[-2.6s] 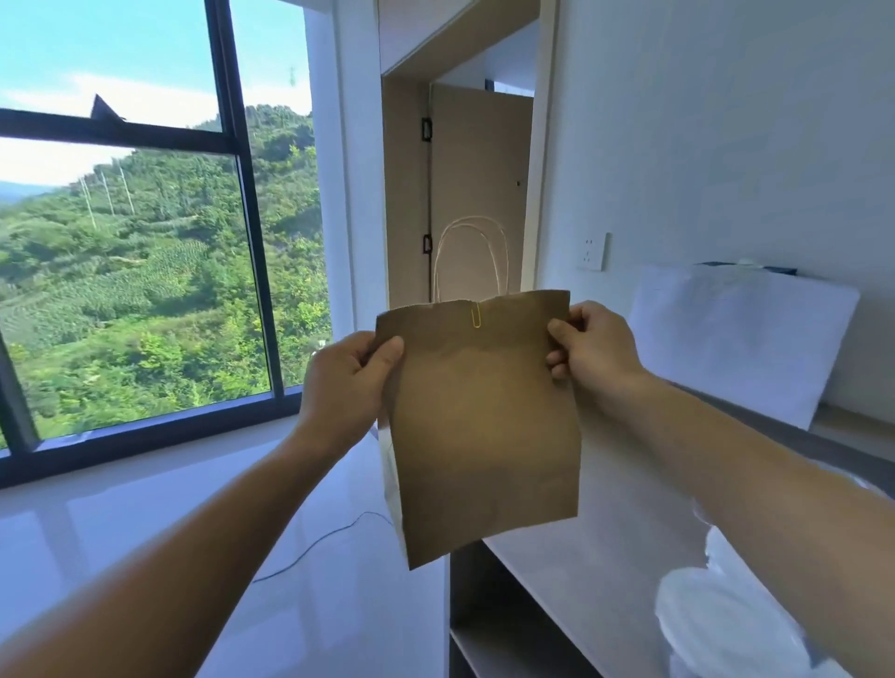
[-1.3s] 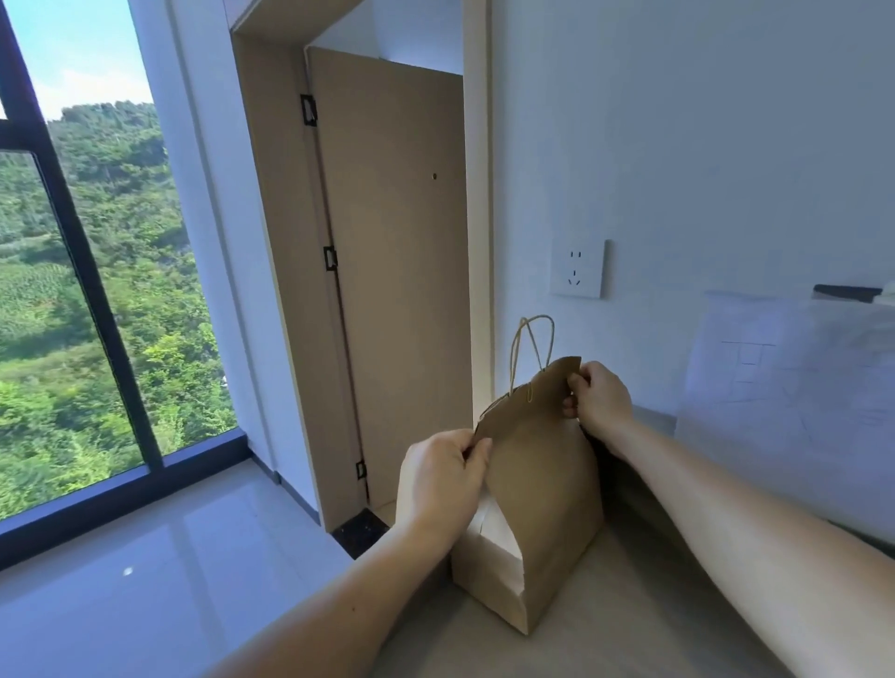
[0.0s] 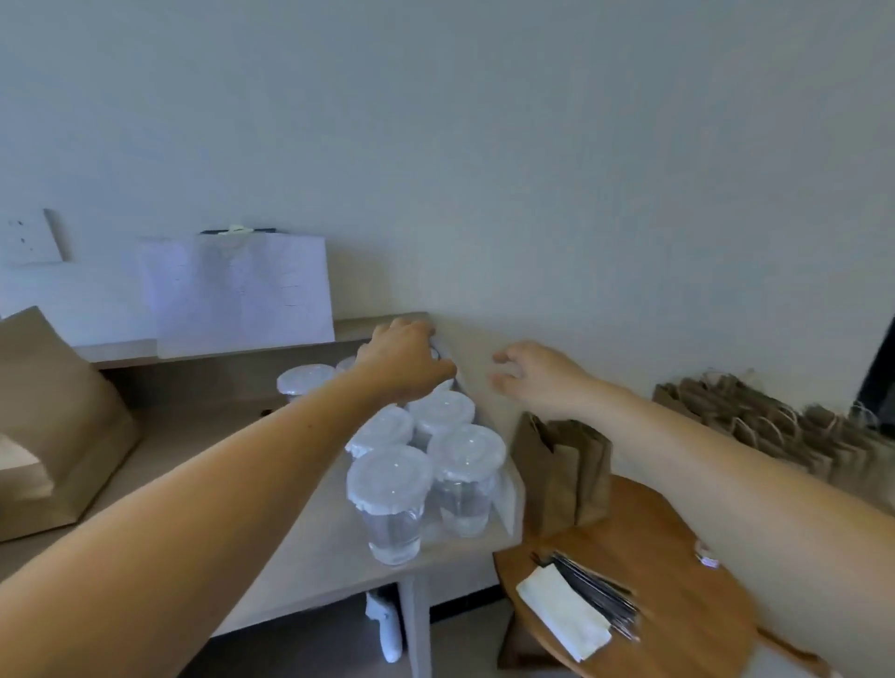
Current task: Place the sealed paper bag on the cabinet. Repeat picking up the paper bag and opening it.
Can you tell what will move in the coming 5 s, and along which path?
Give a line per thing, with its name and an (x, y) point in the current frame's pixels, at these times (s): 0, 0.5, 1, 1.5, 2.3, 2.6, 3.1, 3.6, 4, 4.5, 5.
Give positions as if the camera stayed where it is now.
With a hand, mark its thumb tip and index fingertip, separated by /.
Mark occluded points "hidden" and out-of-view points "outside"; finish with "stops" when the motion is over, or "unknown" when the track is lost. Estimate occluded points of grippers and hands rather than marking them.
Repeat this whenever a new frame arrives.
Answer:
brown paper bag: (590, 472) (590, 472) (590, 472) (589, 451) (652, 488) (681, 509) (680, 498) (688, 511) (689, 512) (697, 503) (697, 503)
left hand: (449, 364)/(432, 334) (646, 406)/(619, 384) (617, 403)/(606, 403) (602, 431)/(587, 430) (645, 461)/(623, 471) (683, 494)/(666, 508) (677, 504)/(687, 510) (665, 504)/(673, 519) (665, 509)/(656, 516) (666, 491)/(647, 488) (560, 370)/(528, 352)
right hand: (490, 373)/(495, 359) (697, 414)/(694, 411) (647, 399)/(650, 405) (603, 422)/(610, 433) (678, 471)/(675, 474) (718, 503)/(720, 499) (687, 491)/(686, 485) (700, 497)/(689, 493) (700, 499)/(691, 492) (701, 472)/(668, 452) (591, 371)/(570, 359)

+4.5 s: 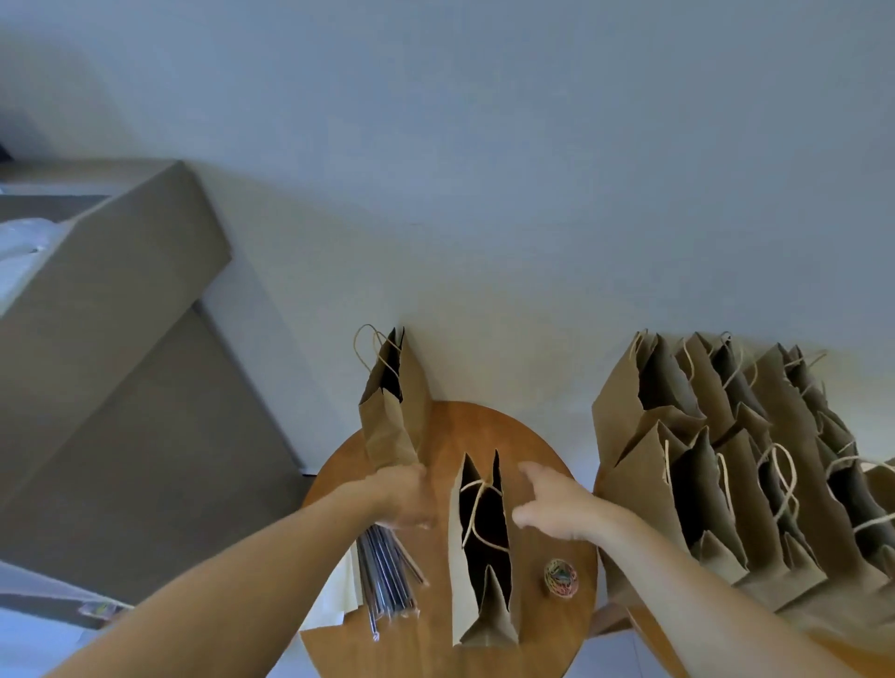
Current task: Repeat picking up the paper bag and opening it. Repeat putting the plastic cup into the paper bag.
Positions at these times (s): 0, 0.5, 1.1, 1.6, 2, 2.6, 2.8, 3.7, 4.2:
clear lidded plastic cup: outside outside outside outside outside (166, 169) (340, 244) (483, 420) (503, 473)
left hand: (437, 522)/(434, 502) (234, 309)/(217, 262) outside outside outside (112, 189)/(108, 141) (293, 252)/(286, 203) (467, 521)/(456, 547) (441, 520)/(444, 548)
right hand: (515, 518)/(517, 460) (314, 319)/(318, 286) outside outside outside (123, 165)/(147, 81) (313, 244)/(332, 168) (472, 433)/(492, 374) (495, 500)/(485, 423)

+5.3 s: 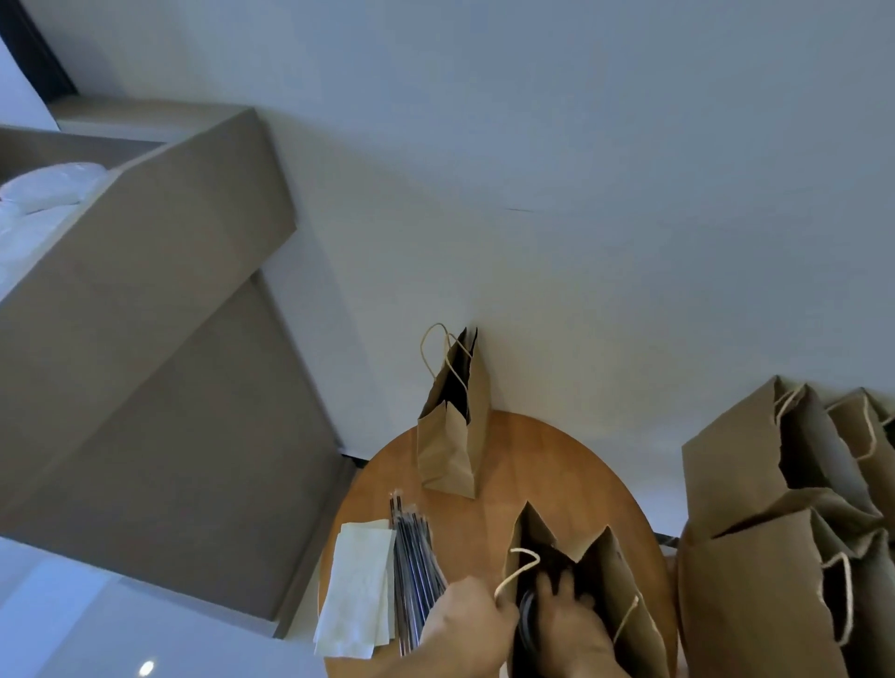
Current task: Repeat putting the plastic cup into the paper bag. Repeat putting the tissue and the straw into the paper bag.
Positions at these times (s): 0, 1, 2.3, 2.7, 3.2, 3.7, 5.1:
brown paper bag: (587, 594) (559, 626) stops
clear lidded plastic cup: (531, 615) (562, 640) stops
white tissue: hidden hidden (358, 590) (354, 583) (361, 569) (385, 579) (384, 487)
left hand: (505, 583)/(501, 612) (504, 656)/(498, 620) (327, 558)/(329, 552) (327, 570)/(327, 569) (334, 566)/(332, 559) (365, 553)/(359, 567) (369, 492)/(384, 483)
right hand: (534, 608)/(538, 561) (563, 573)/(578, 592) (375, 594)/(390, 590) (371, 582)/(371, 593) (375, 576)/(376, 571) (407, 567)/(397, 581) (392, 552)/(386, 543)

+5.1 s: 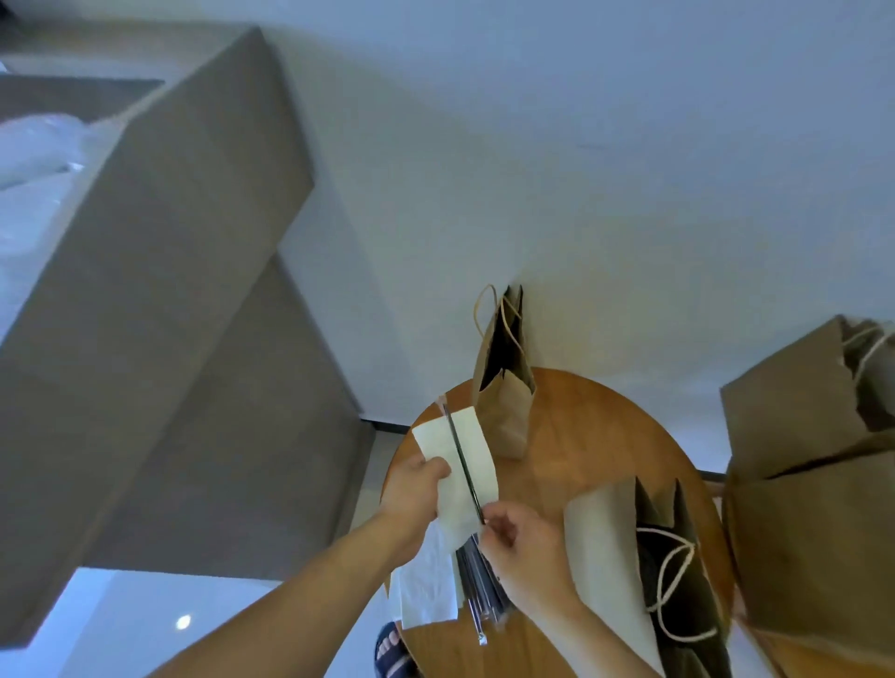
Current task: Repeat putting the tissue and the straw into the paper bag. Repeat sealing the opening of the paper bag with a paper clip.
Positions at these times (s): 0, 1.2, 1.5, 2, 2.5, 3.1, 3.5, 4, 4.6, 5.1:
brown paper bag: (643, 580) (643, 580) (643, 580) (657, 621) (648, 599) (665, 586) (662, 585) (648, 593) (634, 594) (636, 560)
white tissue: (459, 468) (780, 444) (754, 418) (696, 509) (619, 549) (625, 590) (662, 642) hidden hidden hidden
wrapped black straw: (463, 461) (741, 431) (725, 411) (678, 491) (602, 545) hidden hidden hidden hidden hidden
left hand: (441, 474)/(455, 463) (740, 447)/(702, 399) (637, 627)/(607, 581) (613, 566)/(606, 596) (589, 566)/(599, 604) (604, 568)/(609, 613) (632, 587)/(631, 612) (684, 647)/(672, 588) (640, 572)/(642, 595) (640, 523)/(641, 546)
right hand: (477, 533)/(469, 524) (725, 436)/(733, 424) (713, 418)/(725, 412) (675, 516)/(683, 508) (622, 575)/(611, 573) (624, 555)/(626, 565) (642, 557)/(634, 541) (713, 552)/(683, 564) (693, 567)/(675, 518) (691, 511)/(687, 513)

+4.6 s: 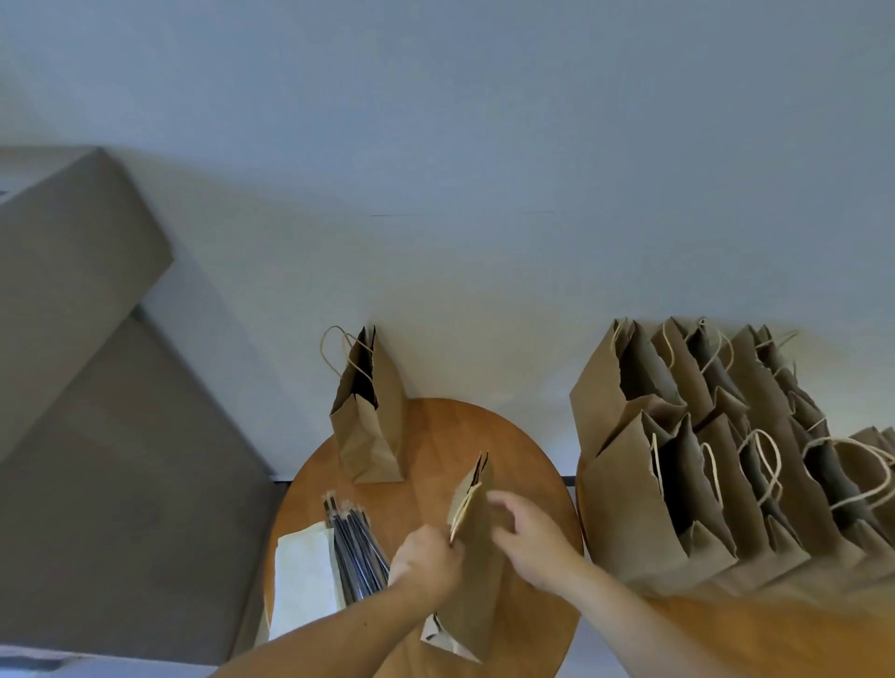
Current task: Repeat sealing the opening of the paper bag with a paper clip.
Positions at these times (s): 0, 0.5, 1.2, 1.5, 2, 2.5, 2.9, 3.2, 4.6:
brown paper bag: (468, 566) (480, 534) (484, 509) (482, 508) (482, 507) (479, 512) (467, 525) (459, 526) (465, 532)
yellow paper clip: hidden hidden hidden hidden hidden (540, 536) (486, 506) (464, 486) hidden
left hand: (453, 537)/(454, 556) (454, 498)/(450, 514) (450, 504)/(455, 508) (449, 505)/(454, 506) (449, 504)/(452, 502) (449, 502)/(450, 505) (448, 497)/(445, 506) (449, 494)/(445, 504) (450, 497)/(442, 512)
right hand: (492, 523)/(484, 490) (498, 483)/(500, 486) (550, 565)/(548, 577) (541, 564)/(542, 577) (540, 568)/(537, 574) (536, 537)/(536, 538) (485, 517)/(485, 507) (463, 488)/(464, 483) (460, 490)/(469, 487)

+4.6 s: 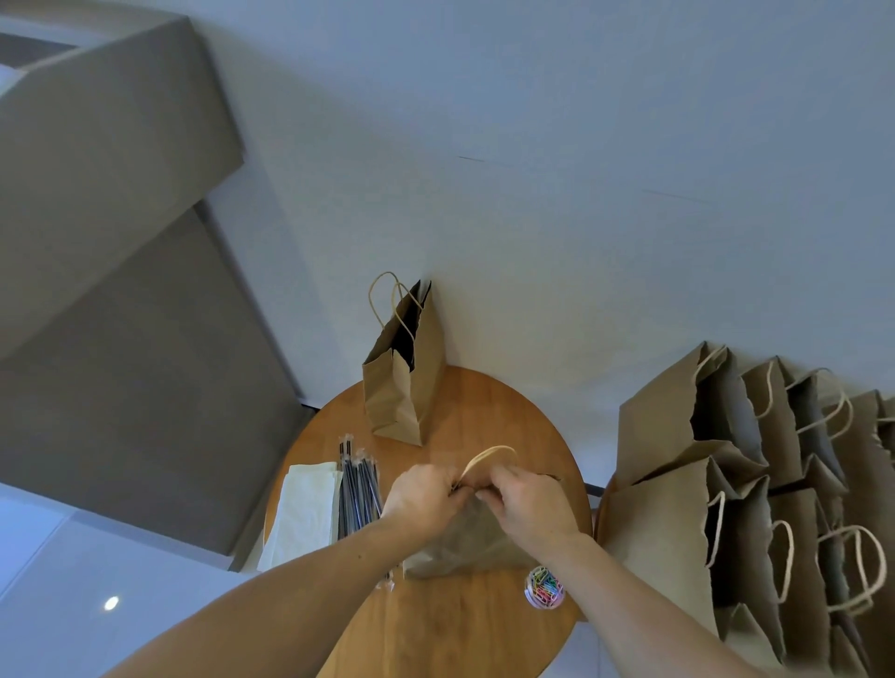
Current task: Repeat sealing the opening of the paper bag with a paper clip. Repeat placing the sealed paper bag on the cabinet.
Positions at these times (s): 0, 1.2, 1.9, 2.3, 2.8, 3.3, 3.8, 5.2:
brown paper bag: (473, 534) (440, 525) outside hidden outside outside outside hidden
yellow paper clip: hidden (443, 473) outside hidden hidden outside outside hidden
left hand: (465, 486)/(453, 500) (361, 498)/(370, 508) outside unknown
right hand: (478, 483)/(488, 482) (515, 486)/(512, 495) outside unknown

